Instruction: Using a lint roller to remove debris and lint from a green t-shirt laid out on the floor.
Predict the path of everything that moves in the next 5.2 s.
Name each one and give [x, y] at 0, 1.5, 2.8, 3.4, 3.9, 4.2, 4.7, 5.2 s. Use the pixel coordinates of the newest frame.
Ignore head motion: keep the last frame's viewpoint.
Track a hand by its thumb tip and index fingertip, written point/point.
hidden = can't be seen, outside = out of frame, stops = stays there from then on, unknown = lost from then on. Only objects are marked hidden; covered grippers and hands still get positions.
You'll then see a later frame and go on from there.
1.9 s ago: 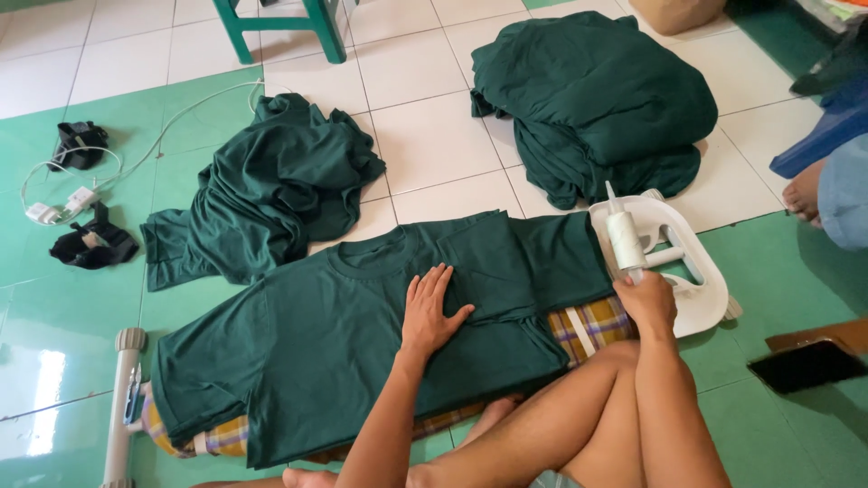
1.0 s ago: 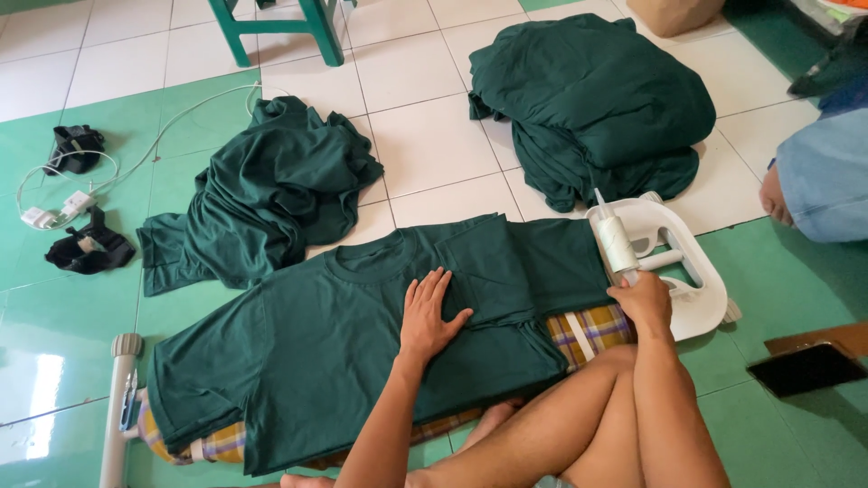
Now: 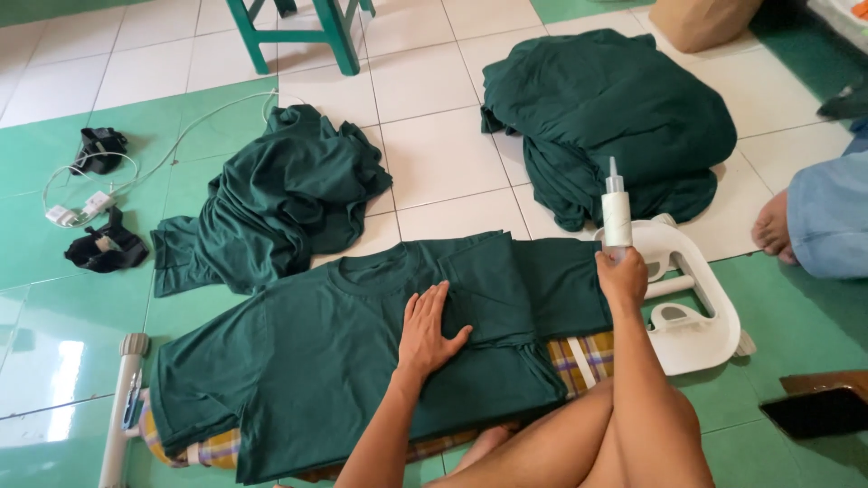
white lint roller: [617, 222] [572, 273] [592, 265] [589, 314] [605, 287] [605, 249] [547, 270] [590, 241]
left hand: [472, 329]/[447, 280] [478, 376]/[488, 343] [488, 383]/[475, 336] [485, 378]/[476, 338] [484, 378]/[475, 338] [476, 380]/[470, 339] stops
right hand: [600, 252]/[613, 257] [605, 306]/[602, 301] [616, 290]/[621, 281] [648, 319]/[631, 303] [647, 306]/[644, 290] [628, 295]/[633, 286] [579, 311]/[587, 305] [615, 288]/[623, 285]

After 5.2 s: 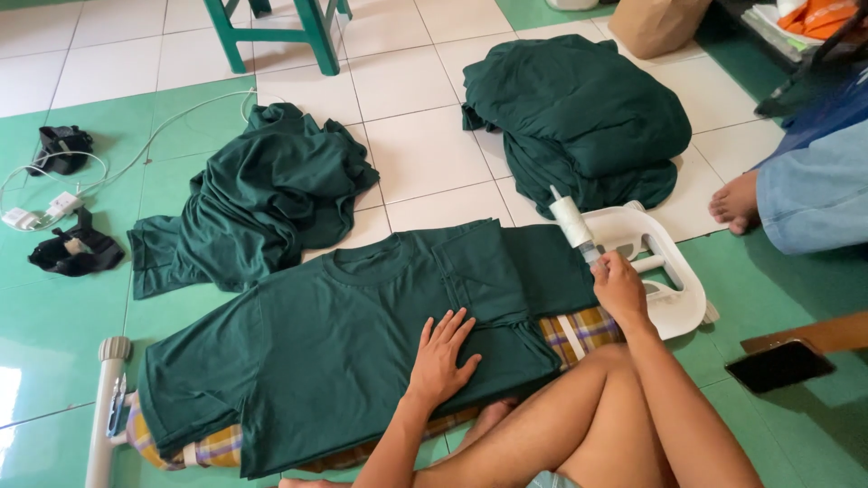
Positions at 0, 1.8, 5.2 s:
white lint roller: [572, 225] [489, 256] [478, 263]
right hand: [597, 267]/[604, 264] [506, 280]/[507, 273] [498, 284]/[498, 279]

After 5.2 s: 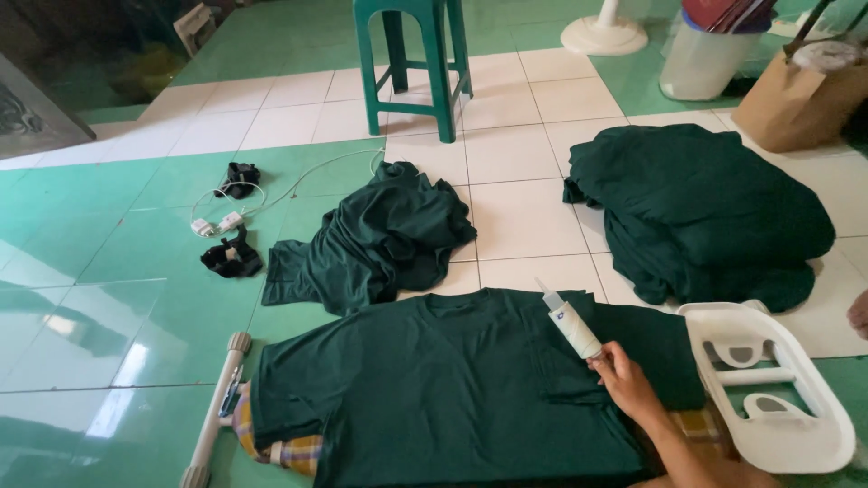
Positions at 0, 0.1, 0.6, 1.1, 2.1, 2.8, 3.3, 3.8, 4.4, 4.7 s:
white lint roller: [576, 332] [574, 327] [574, 327] [581, 324] [599, 320] [598, 320] [596, 322] [603, 320] [576, 326] [602, 334]
right hand: [596, 359]/[597, 354] [595, 358]/[596, 354] [595, 357]/[596, 354] [602, 354]/[604, 347] [620, 349]/[624, 340] [616, 352]/[621, 346] [597, 368]/[617, 346] [616, 357]/[623, 349] [605, 363]/[606, 349] [637, 360]/[633, 345]

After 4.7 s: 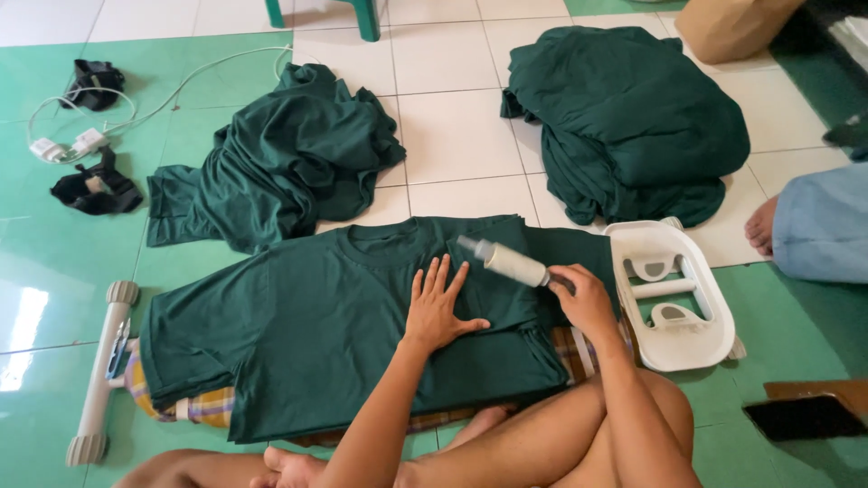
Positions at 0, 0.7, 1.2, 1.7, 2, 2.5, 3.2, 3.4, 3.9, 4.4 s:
white lint roller: [518, 266] [511, 294] [521, 245] [496, 266] [521, 244] [511, 252] [439, 290] [474, 260] [442, 286] [444, 283]
left hand: [489, 329]/[463, 264] [486, 339]/[452, 260] [487, 337]/[453, 259] [485, 336]/[464, 268] [485, 329]/[465, 269] [476, 311]/[462, 269] [460, 302]/[456, 272] [450, 293]/[450, 279] [445, 291]/[422, 259] [469, 321]/[476, 292]
right hand: [550, 289]/[546, 274] [559, 300]/[546, 291] [544, 276]/[547, 264] [524, 290]/[526, 277] [538, 278]/[544, 269] [532, 281]/[535, 272] [465, 318]/[468, 307] [486, 300]/[491, 291] [486, 332]/[491, 315] [510, 295]/[509, 292]

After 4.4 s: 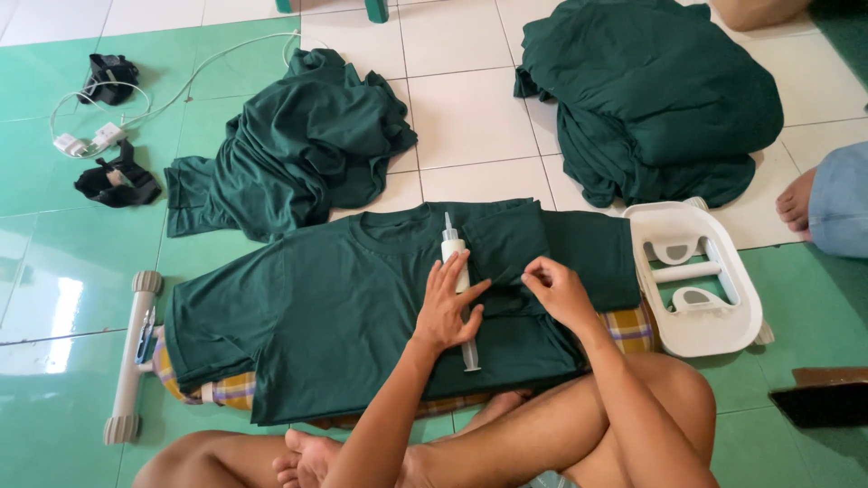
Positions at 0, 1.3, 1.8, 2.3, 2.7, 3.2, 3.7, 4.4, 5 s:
left hand: [483, 307]/[490, 278] [486, 311]/[488, 293] [487, 313]/[489, 294] [487, 313]/[490, 293] [491, 316]/[489, 292] [492, 314]/[488, 292] [487, 312]/[487, 293] [481, 312]/[487, 294] [465, 305]/[483, 277]
right hand: [525, 281]/[524, 277] [631, 279]/[647, 272] [567, 289]/[565, 286] [601, 246]/[649, 212] [609, 225]/[623, 218] [631, 225]/[639, 220] [619, 293]/[628, 296] [555, 261]/[568, 224] [589, 253]/[617, 230]

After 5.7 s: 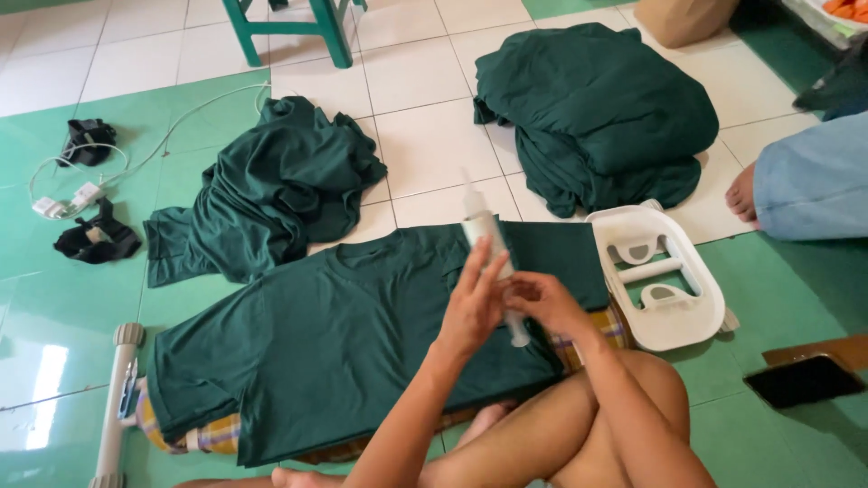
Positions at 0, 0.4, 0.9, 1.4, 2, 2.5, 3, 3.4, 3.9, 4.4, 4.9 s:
white lint roller: [488, 249] [553, 243] [562, 244] [579, 274] [622, 247] [537, 250] [590, 235] [542, 248] [572, 234] [593, 241] [568, 287]
left hand: [505, 281]/[506, 253] [492, 299]/[495, 269] [479, 301]/[448, 261] [473, 323]/[445, 276] stops
right hand: [505, 304]/[503, 282] [558, 287]/[565, 275] [564, 287]/[574, 278] [607, 313]/[607, 299] [630, 294]/[633, 280] [550, 291]/[555, 284] [581, 278]/[594, 274] [553, 288]/[559, 284] [569, 277]/[579, 269] [594, 286]/[602, 281] [620, 317]/[612, 305]

